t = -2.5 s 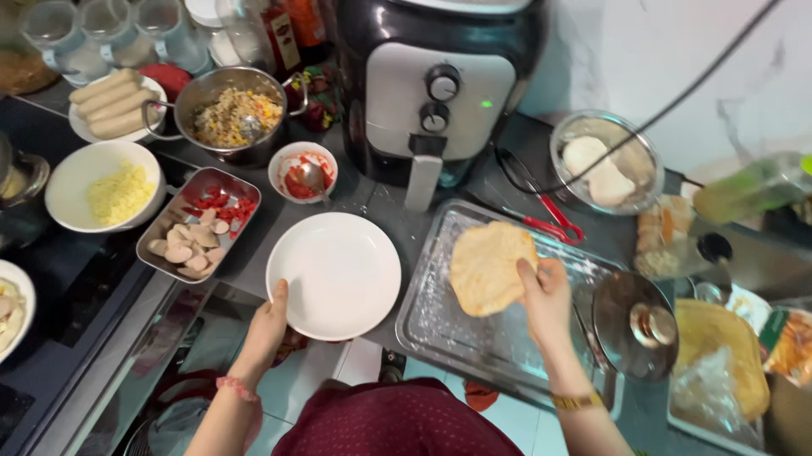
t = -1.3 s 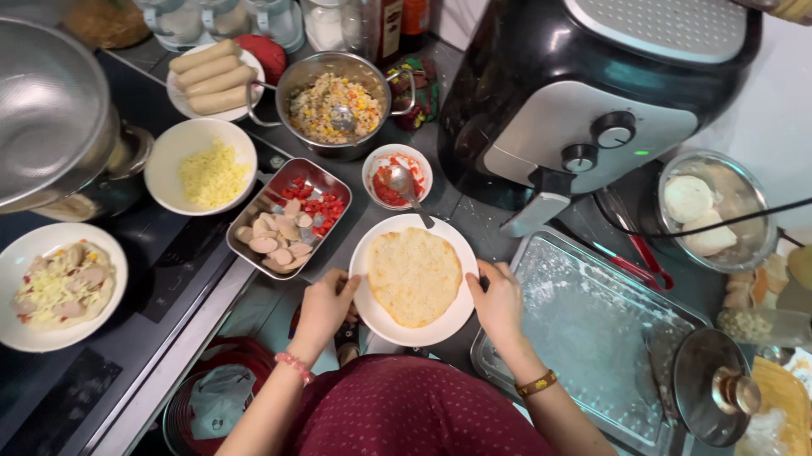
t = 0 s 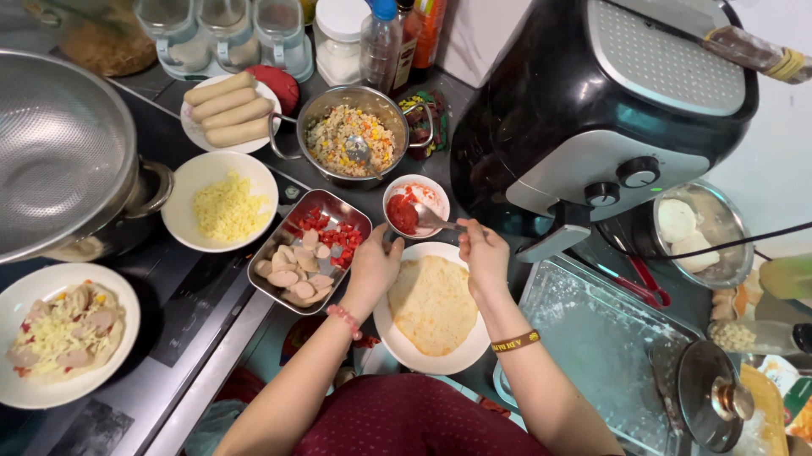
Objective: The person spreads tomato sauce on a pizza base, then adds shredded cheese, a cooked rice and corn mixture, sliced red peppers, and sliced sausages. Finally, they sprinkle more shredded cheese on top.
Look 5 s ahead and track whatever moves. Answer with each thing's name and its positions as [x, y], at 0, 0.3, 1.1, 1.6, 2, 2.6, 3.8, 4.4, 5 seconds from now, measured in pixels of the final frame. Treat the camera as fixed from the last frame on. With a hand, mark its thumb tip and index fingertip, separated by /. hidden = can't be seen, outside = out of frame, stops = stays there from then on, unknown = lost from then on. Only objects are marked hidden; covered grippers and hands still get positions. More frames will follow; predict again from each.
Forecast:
large metal spoon: [434, 219] [451, 223] [469, 298] [461, 295] [457, 290] [480, 322] [456, 301] [498, 309] [451, 218]
left hand: [401, 241]/[388, 227] [389, 280]/[383, 262] [392, 317]/[374, 308] [380, 313]/[373, 305] [383, 308]/[376, 306] [382, 305]/[377, 304] [381, 306]/[374, 303] [380, 305]/[373, 302] [379, 304]/[374, 293]
right hand: [472, 221]/[461, 221] [499, 239]/[485, 235] [522, 316]/[500, 312] [513, 308]/[492, 306] [511, 300]/[490, 302] [528, 314]/[511, 320] [517, 302]/[498, 303] [544, 306]/[525, 311] [491, 232]/[478, 227]

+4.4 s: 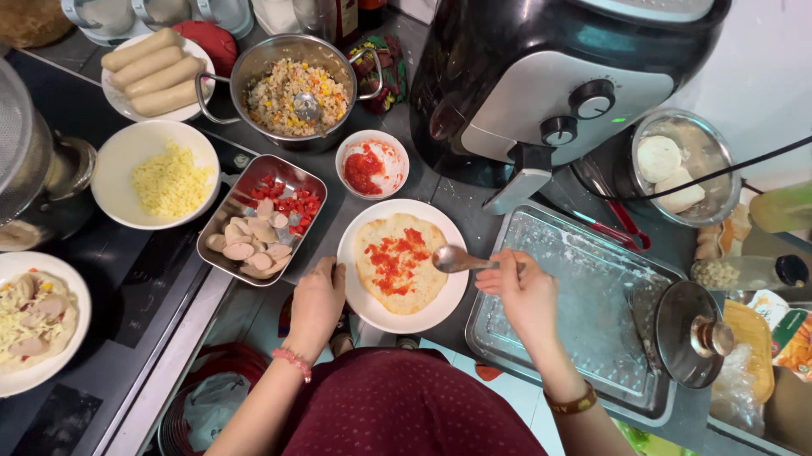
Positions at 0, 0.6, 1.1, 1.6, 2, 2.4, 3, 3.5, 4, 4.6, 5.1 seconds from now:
large metal spoon: [463, 261] [404, 170] [391, 171] [442, 225] [440, 269] [427, 265] [433, 248] [400, 241] [431, 242] [445, 248] [454, 268]
right hand: [505, 253]/[488, 260] [441, 179]/[431, 175] [427, 165]/[414, 170] [500, 222]/[479, 228] [485, 279]/[472, 276] [487, 263]/[466, 268] [485, 246]/[465, 253] [446, 242]/[435, 244] [465, 245]/[452, 245] [495, 253]/[477, 258] [503, 270]/[484, 275]

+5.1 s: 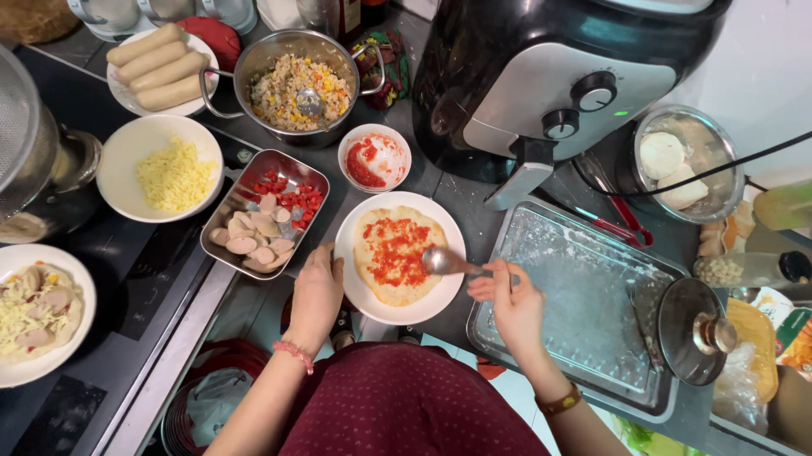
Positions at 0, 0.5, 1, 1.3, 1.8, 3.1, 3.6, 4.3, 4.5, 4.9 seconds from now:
large metal spoon: [453, 263] [425, 275] [422, 286] [410, 254] [397, 254] [433, 275] [437, 257] [393, 158] [385, 167] [385, 167]
left hand: [340, 261]/[335, 248] [339, 261]/[333, 247] [339, 261]/[333, 248] [338, 263]/[332, 250] [339, 263]/[333, 248] [339, 261]/[333, 248] [336, 258]/[332, 241] [288, 230]/[286, 215] [256, 241]/[259, 225] [166, 247]/[168, 238]
right hand: [502, 265]/[483, 271] [476, 270]/[460, 275] [462, 274]/[450, 283] [459, 254]/[441, 259] [436, 250]/[426, 250] [488, 262]/[469, 268] [490, 249]/[475, 256] [426, 166]/[429, 163] [392, 201]/[401, 192] [166, 187]/[157, 174]

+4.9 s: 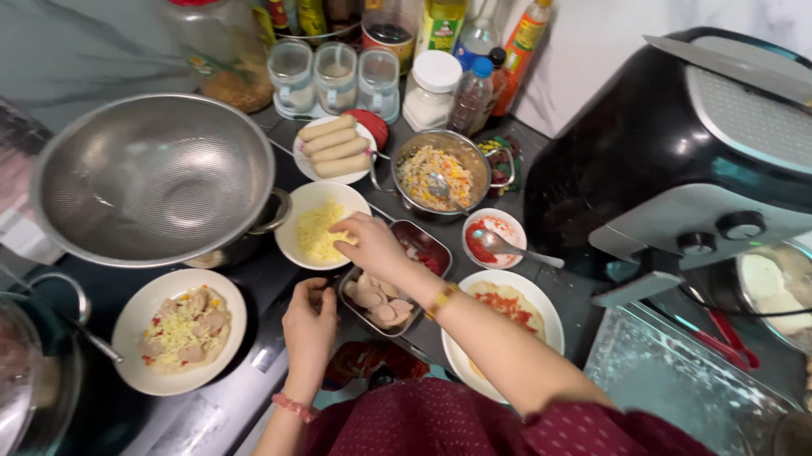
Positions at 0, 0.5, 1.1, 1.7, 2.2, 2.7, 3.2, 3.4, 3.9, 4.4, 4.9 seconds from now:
left hand: [328, 291]/[327, 283] [296, 292]/[298, 285] [386, 296]/[388, 290] [448, 321]/[448, 315] [450, 322]/[449, 316] [454, 324]/[453, 316] [445, 319]/[446, 311] [447, 321]/[446, 311] [326, 290]/[322, 276] [303, 292]/[302, 279] [371, 290]/[375, 281]
right hand: [338, 241]/[333, 229] [319, 237]/[312, 231] [463, 286]/[468, 265] [503, 319]/[505, 303] [512, 330]/[511, 320] [507, 346]/[506, 335] [516, 324]/[509, 317] [487, 336]/[489, 331] [319, 247]/[313, 228] [325, 231]/[319, 230] [467, 284]/[470, 268]

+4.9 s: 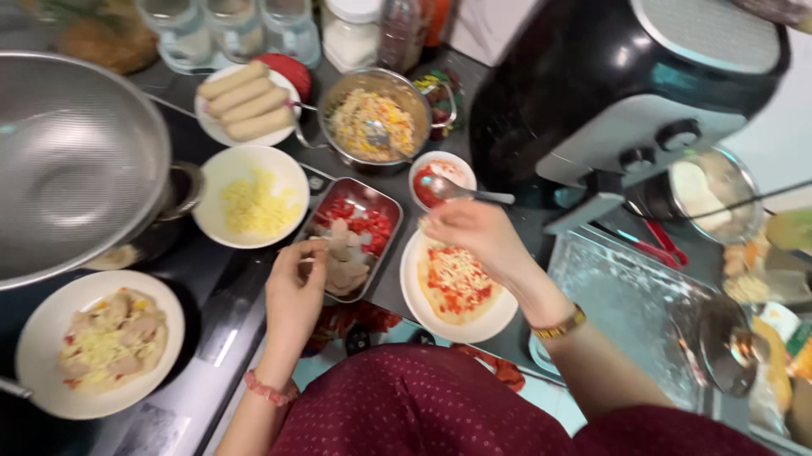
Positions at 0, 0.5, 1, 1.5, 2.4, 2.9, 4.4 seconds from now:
left hand: [319, 255]/[323, 245] [417, 267]/[419, 263] [419, 269]/[420, 264] [423, 272]/[426, 264] [438, 273]/[435, 266] [434, 275]/[435, 268] [423, 269]/[425, 257]
right hand: [419, 232]/[421, 215] [464, 299]/[462, 284] [466, 299]/[466, 288] [445, 266]/[446, 258] [467, 253]/[467, 244] [484, 266]/[482, 255] [486, 283]/[479, 274]

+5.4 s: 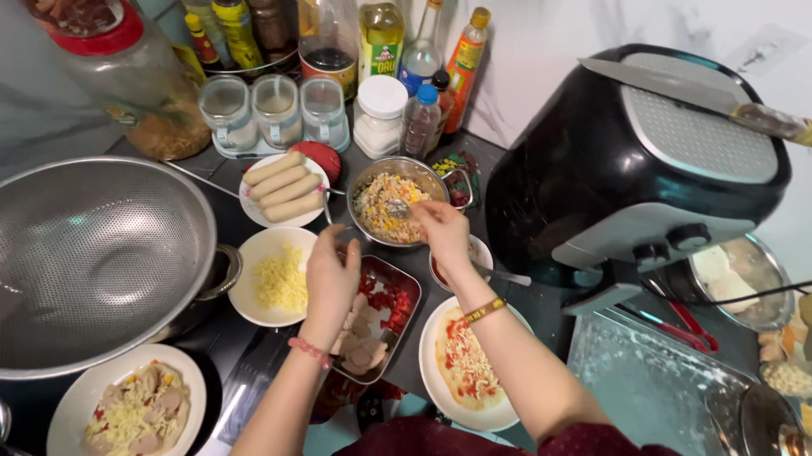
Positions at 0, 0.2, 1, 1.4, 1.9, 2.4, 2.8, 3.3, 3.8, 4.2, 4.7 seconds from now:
small metal spoon: [400, 210] [408, 194] [409, 211] [428, 210] [498, 312] [534, 358] [518, 352] [520, 352] [494, 347] [506, 370] [490, 360]
left hand: [356, 243]/[345, 228] [365, 244]/[357, 234] [364, 236]/[356, 225] [358, 198]/[356, 191] [428, 260]/[452, 258] [432, 311]/[448, 303] [435, 320]/[450, 315] [430, 320]/[444, 313] [430, 319]/[444, 313] [429, 324]/[443, 317] [432, 330]/[445, 326]
right hand: [413, 209]/[421, 205] [425, 192]/[423, 192] [438, 205]/[427, 202] [460, 206]/[447, 202] [556, 318]/[535, 313] [553, 391]/[544, 375] [565, 386]/[551, 372] [569, 373]/[555, 363] [543, 362]/[530, 356] [559, 382]/[542, 377] [547, 377]/[531, 373]

